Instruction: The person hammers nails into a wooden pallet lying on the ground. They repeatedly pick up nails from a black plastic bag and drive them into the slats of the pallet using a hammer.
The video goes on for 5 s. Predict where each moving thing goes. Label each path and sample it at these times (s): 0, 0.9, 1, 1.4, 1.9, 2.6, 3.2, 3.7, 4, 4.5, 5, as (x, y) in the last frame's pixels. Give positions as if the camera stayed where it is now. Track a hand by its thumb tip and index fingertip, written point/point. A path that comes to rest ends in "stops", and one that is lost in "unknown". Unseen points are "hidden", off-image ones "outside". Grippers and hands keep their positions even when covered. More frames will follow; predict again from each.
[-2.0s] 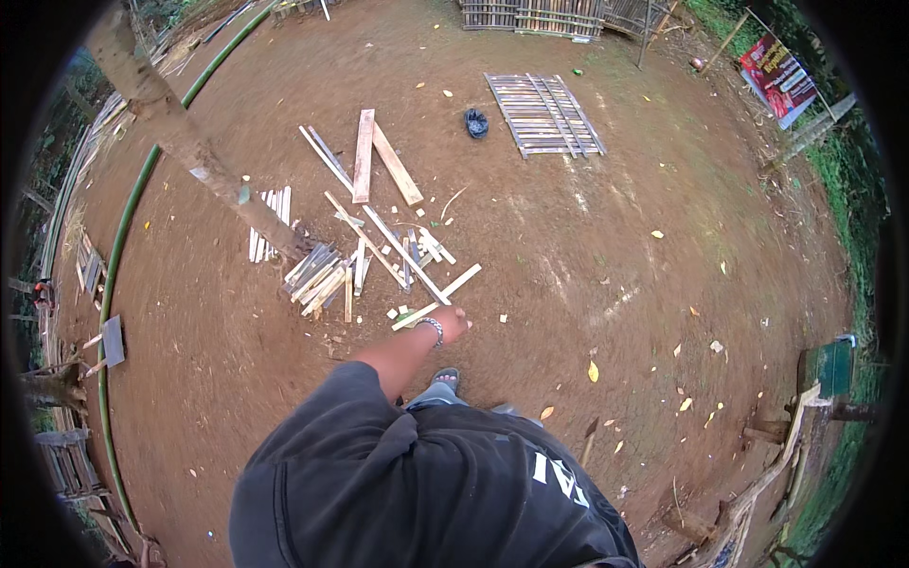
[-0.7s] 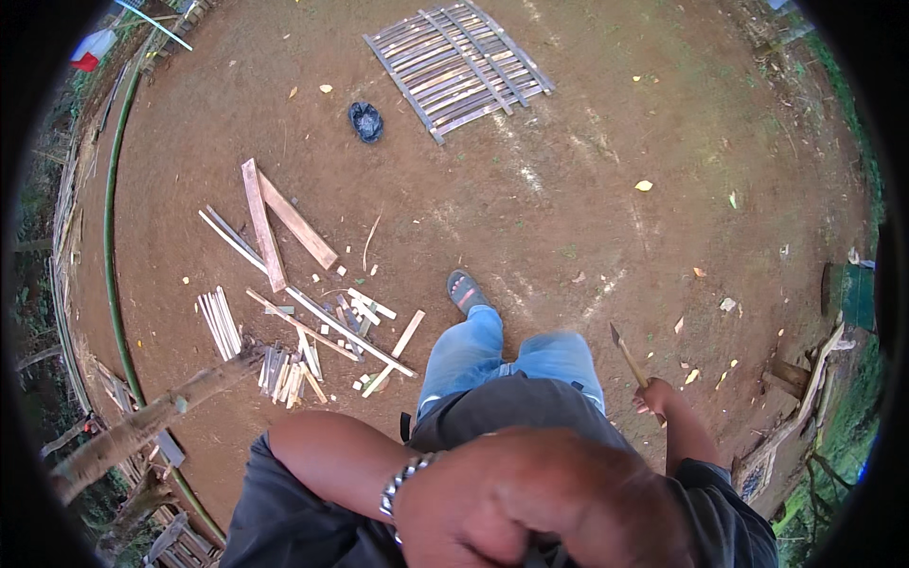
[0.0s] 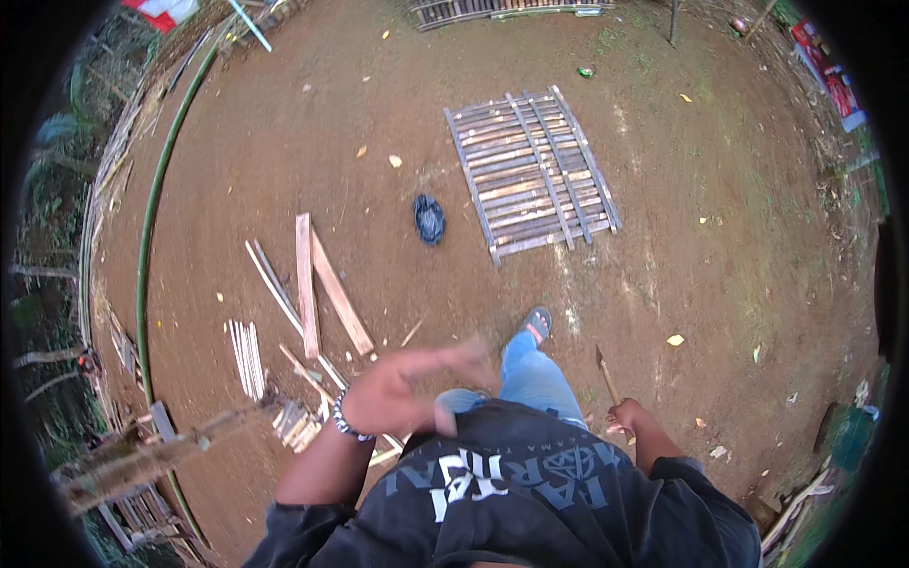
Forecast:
wooden-handled hatchet hammer: (608, 378) (505, 316) (494, 307) (499, 321) (508, 297) (517, 346) (387, 121) (396, 54) (424, 25) outside (468, 1)
black plastic bag of nails: (429, 220) (429, 220) (429, 220) (421, 224) (410, 229) (326, 157) (319, 100) (380, 32) (424, 5) outside outside
left hand: (450, 434)/(476, 382) (417, 230)/(411, 230) (418, 227)/(412, 222) (417, 214)/(418, 209) (397, 233)/(398, 228) (296, 154)/(299, 152) (303, 111)/(307, 112) (369, 41)/(373, 43) (424, 20)/(430, 25) outside outside
right hand: (603, 412)/(604, 415) (491, 327)/(491, 333) (483, 319)/(483, 326) (486, 332)/(486, 339) (494, 313)/(494, 318) (487, 370)/(492, 370) (367, 137)/(387, 144) (383, 65)/(392, 70) (404, 34)/(412, 40) outside outside

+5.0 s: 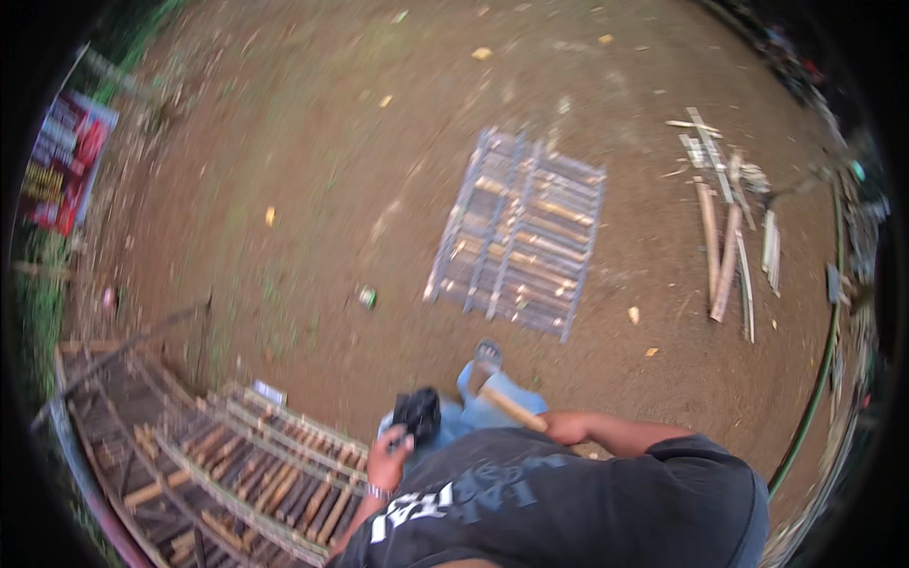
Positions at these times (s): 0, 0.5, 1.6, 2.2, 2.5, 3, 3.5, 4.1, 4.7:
wooden-handled hatchet hammer: (506, 403) (535, 314) (490, 330) (489, 317) (484, 313) (479, 293) (474, 291) (461, 295) (459, 289)
black plastic bag of nails: (416, 415) (373, 279) (374, 261) stops
small metal nail: hidden hidden hidden hidden (377, 255) (427, 278) (438, 286) stops
left hand: (411, 442)/(404, 433) (376, 294)/(373, 292) (385, 269)/(373, 259) (380, 259)/(377, 258) (378, 254)/(375, 254) (431, 279)/(429, 276) (439, 288)/(436, 287) stops
right hand: (529, 446)/(522, 439) (523, 351)/(527, 345) (486, 356)/(489, 353) (484, 342)/(486, 340) (479, 339)/(483, 337) (482, 321)/(485, 317) (469, 316)/(471, 313) (469, 314)/(471, 302) (469, 309)/(468, 295)

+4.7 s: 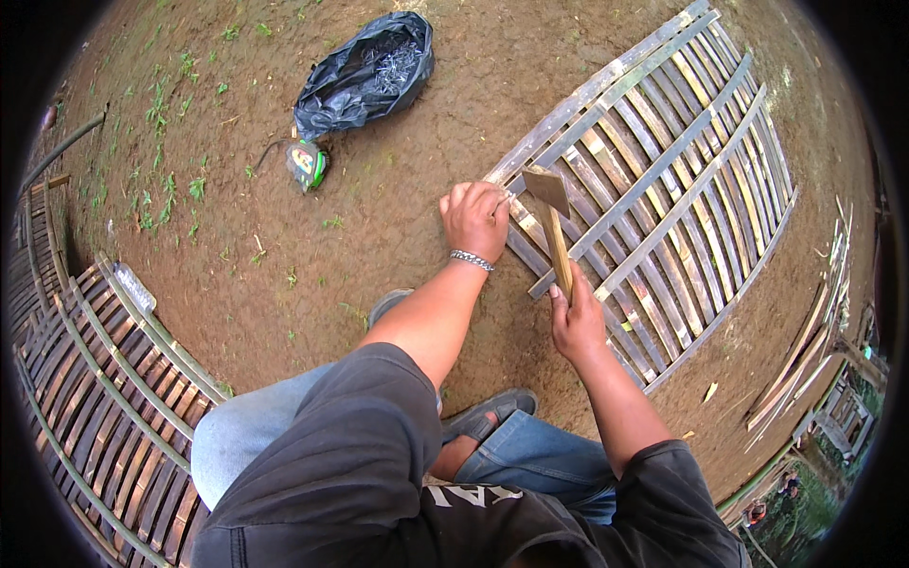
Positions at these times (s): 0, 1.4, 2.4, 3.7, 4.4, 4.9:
wooden-handled hatchet hammer: (554, 234) (565, 236) (602, 244) (569, 259) (578, 255) (582, 252)
left hand: (506, 202)/(503, 200) (482, 217)/(483, 197) (481, 215)/(482, 197) (379, 87)/(376, 74) (371, 82)/(367, 80) (373, 79)/(370, 78)
right hand: (553, 292)/(566, 259) (559, 292)/(570, 257) (566, 281)/(578, 252) (563, 302)/(574, 279) (566, 305)/(581, 282) (568, 302)/(583, 280)

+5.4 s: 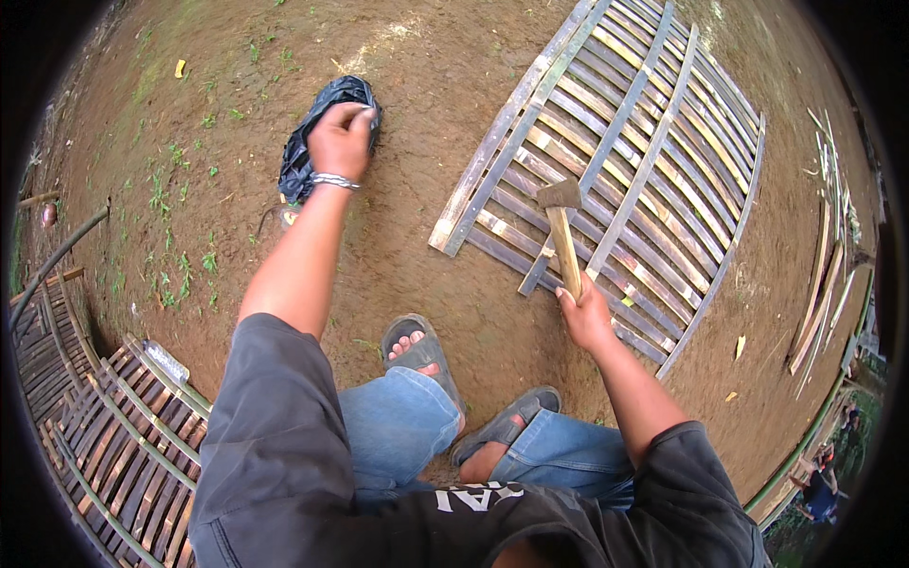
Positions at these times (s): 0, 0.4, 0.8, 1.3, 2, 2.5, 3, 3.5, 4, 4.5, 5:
wooden-handled hatchet hammer: (562, 240) (563, 237) (545, 239) (528, 224) (524, 221) (540, 220) (528, 221) (568, 201) (530, 221) (585, 221) (538, 211)
small metal nail: (369, 115) (485, 190) (487, 189) (489, 189) (484, 191) (488, 188) hidden hidden hidden hidden hidden
left hand: (371, 117)/(368, 114) (482, 194)/(480, 190) (486, 195)/(483, 190) (487, 195)/(484, 190) (485, 198)/(481, 192) (488, 197)/(484, 191) (471, 236)/(474, 208) stops
right hand: (558, 291)/(568, 272) (552, 290)/(561, 273) (542, 290)/(552, 269) (542, 272)/(547, 241) (544, 266)/(546, 236) (547, 267)/(551, 234) (548, 265)/(550, 233) (558, 254)/(563, 221) (550, 258)/(552, 228) (558, 255)/(562, 225) (549, 258)/(552, 232)

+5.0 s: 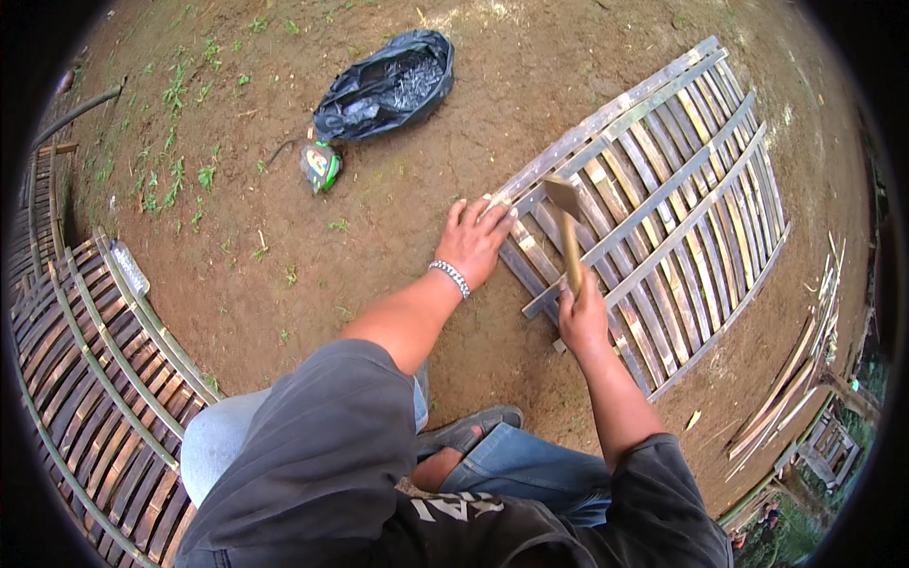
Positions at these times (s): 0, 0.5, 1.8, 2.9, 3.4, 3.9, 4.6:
wooden-handled hatchet hammer: (570, 239) (578, 256) (599, 268) (581, 264) (575, 256) (568, 229) (586, 226)
left hand: (495, 241)/(512, 215) (426, 92)/(424, 84) (535, 188)/(531, 186) (544, 185)/(540, 180) stops
right hand: (563, 287)/(576, 264) (571, 302)/(584, 280) (573, 312)/(587, 296) (554, 312)/(567, 297) (559, 306)/(575, 282) (567, 284)/(582, 256) (578, 281)/(593, 251)

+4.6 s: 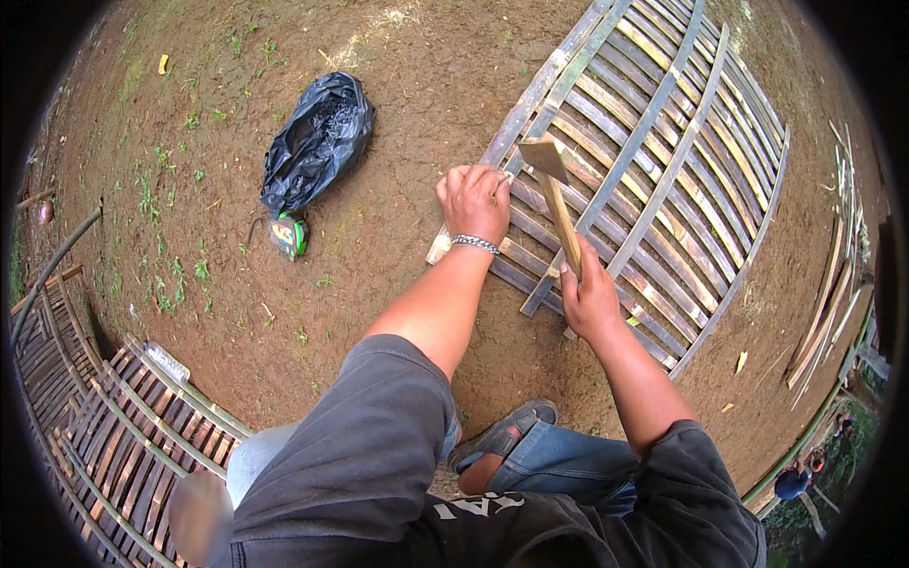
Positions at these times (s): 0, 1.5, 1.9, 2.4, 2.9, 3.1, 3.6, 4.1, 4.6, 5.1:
wooden-handled hatchet hammer: (558, 209) (586, 209) (583, 230) (559, 202) (558, 218) (566, 213) (606, 247) (595, 313) (606, 293) (602, 291)
left hand: (505, 186)/(502, 181) (496, 239)/(493, 200) (496, 242)/(493, 200) (495, 243)/(492, 201) (494, 242)/(493, 200) (495, 242)/(494, 199) (425, 187)/(421, 171) (338, 125)/(335, 123) (329, 131)/(324, 124) (321, 124)/(315, 114)
right hand: (566, 269)/(573, 233) (572, 268)/(584, 229) (570, 271)/(584, 237) (565, 259)/(574, 222) (568, 264)/(575, 230) (566, 260)/(570, 224) (603, 304)/(615, 268) (582, 365)/(601, 336) (588, 348)/(605, 322) (581, 346)/(598, 320)

